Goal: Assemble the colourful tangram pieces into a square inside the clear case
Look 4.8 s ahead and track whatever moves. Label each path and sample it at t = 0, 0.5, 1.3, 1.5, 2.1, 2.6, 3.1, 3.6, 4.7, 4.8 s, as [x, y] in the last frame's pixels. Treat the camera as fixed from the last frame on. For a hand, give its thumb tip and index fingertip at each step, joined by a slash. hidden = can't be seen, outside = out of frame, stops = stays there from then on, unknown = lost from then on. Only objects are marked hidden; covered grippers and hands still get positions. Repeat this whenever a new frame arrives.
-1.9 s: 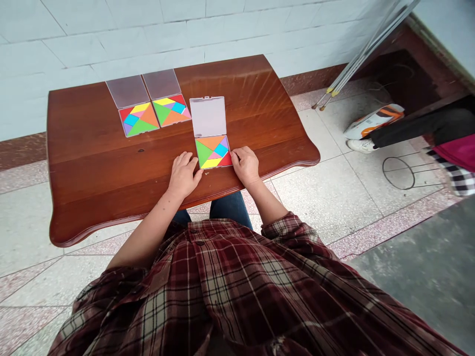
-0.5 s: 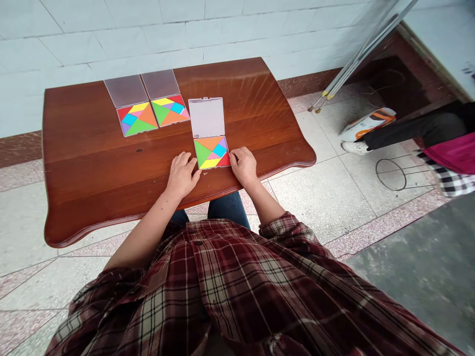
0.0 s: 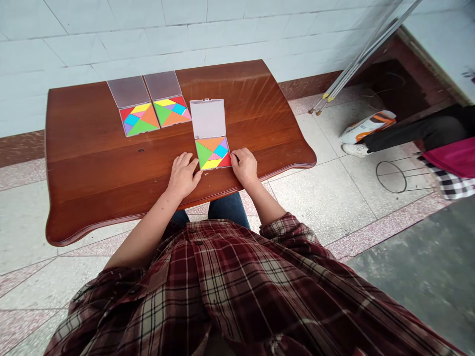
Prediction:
blue square tangram piece: [221, 151] [221, 151] [220, 149] [220, 150] [221, 150] [221, 150] [221, 150] [220, 151] [228, 145] [239, 143]
right hand: [233, 155]/[229, 158] [233, 154]/[230, 158] [221, 153]/[223, 150] [221, 153]/[224, 148] [222, 155]/[227, 146] [222, 154]/[226, 146] [222, 155]/[225, 147] [224, 153]/[223, 149] [226, 149]/[221, 147] [221, 155]/[217, 153]

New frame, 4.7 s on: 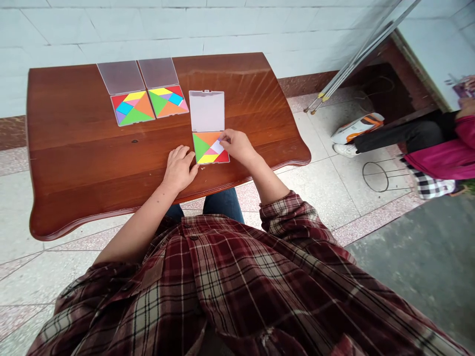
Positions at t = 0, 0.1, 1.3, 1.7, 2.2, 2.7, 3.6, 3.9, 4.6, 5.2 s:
blue square tangram piece: [225, 139] [235, 138] stops
small pink triangle piece: [211, 151] [211, 151] [211, 152] [211, 152] [211, 153] [211, 152] [211, 151] [229, 136] [236, 146] [236, 146]
yellow parallelogram piece: [208, 158] [208, 158] [208, 158] [208, 158] [208, 158] [208, 158] [208, 158] [208, 158] [207, 159] [240, 140]
right hand: [223, 143]/[218, 142] [218, 150]/[214, 148] [216, 153]/[216, 149] [229, 143]/[226, 145] [212, 154]/[212, 147] [211, 157]/[212, 150] [212, 152]/[214, 153] [231, 138]/[233, 140] [213, 164]/[208, 156] [242, 142]/[244, 143]

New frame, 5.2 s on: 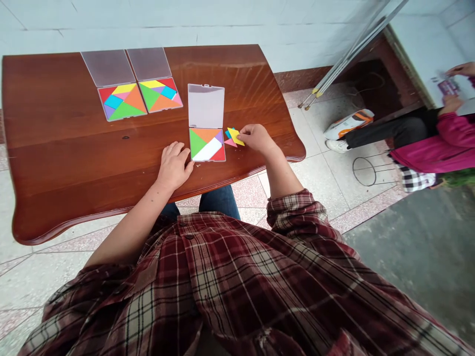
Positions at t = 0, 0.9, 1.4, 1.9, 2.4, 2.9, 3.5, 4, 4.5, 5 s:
large green triangle piece: [196, 143] [195, 143] [192, 144] [205, 132] [237, 131] stops
large orange triangle piece: [206, 133] [206, 133] [206, 133] [206, 133] [206, 133] [198, 135] [230, 105] [239, 118] [246, 128] [246, 128]
small purple triangle piece: [220, 135] [220, 135] [220, 135] [220, 135] [220, 135] [220, 135] [220, 135] [220, 135] [234, 135] [248, 135]
right hand: [237, 138]/[240, 140] [204, 146]/[204, 138] [208, 144]/[211, 143] [211, 133]/[214, 136] [236, 131]/[240, 124] [206, 142]/[206, 134] [239, 104]/[237, 109] [229, 132]/[229, 131] [221, 134]/[217, 131] [253, 131]/[246, 133]

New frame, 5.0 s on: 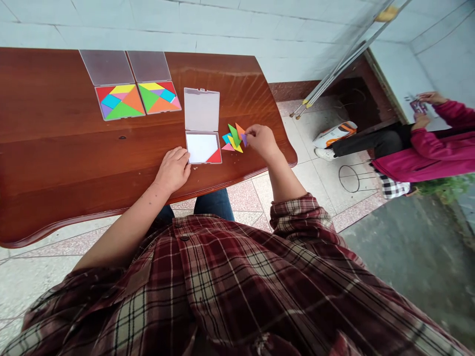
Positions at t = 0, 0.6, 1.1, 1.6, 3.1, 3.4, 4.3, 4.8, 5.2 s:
clear plastic tangram case: [202, 129] [202, 129] [204, 129] [210, 133] [211, 134] [210, 135] stops
small purple triangle piece: [244, 139] hidden hidden hidden [250, 152] stops
red triangle piece: [216, 158] [215, 158] [214, 161] [214, 164] [194, 159] [194, 159] [177, 172] stops
left hand: [189, 165]/[194, 157] [188, 164]/[192, 156] [188, 164]/[192, 157] [189, 164]/[193, 157] [189, 165]/[190, 162] [188, 165]/[190, 163] [185, 164]/[188, 169] [178, 170]/[181, 174] [177, 175]/[181, 179]
right hand: [249, 137]/[242, 138] [222, 154]/[212, 154] [221, 158]/[216, 159] [219, 164]/[214, 162] [195, 155]/[195, 154] [200, 156]/[197, 156] [245, 138]/[246, 140] [246, 140]/[242, 128] [249, 138]/[244, 134]

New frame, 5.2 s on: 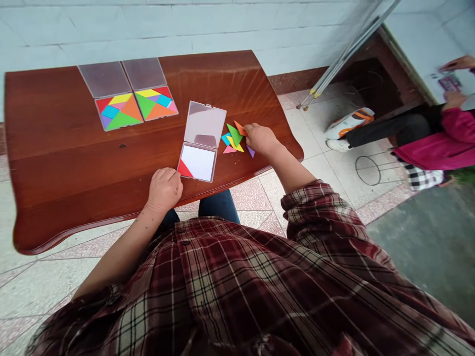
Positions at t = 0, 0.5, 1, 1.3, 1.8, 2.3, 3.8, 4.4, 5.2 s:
clear plastic tangram case: [201, 143] [201, 143] [201, 143] [201, 143] [181, 148] stops
large orange triangle piece: [240, 129] [249, 119] [220, 141] [210, 153] [202, 157] [200, 158] [194, 155] [199, 161] [192, 154]
left hand: [178, 179]/[182, 183] [179, 179]/[180, 186] [174, 184]/[175, 190] [175, 183]/[177, 188] [178, 181]/[176, 176] stops
right hand: [249, 136]/[245, 133] [255, 123]/[253, 125] [223, 142]/[226, 128] [214, 155]/[215, 143] [207, 160]/[208, 149] [206, 159]/[205, 153] [201, 164]/[200, 157] [203, 167]/[204, 156] [197, 158]/[194, 151]

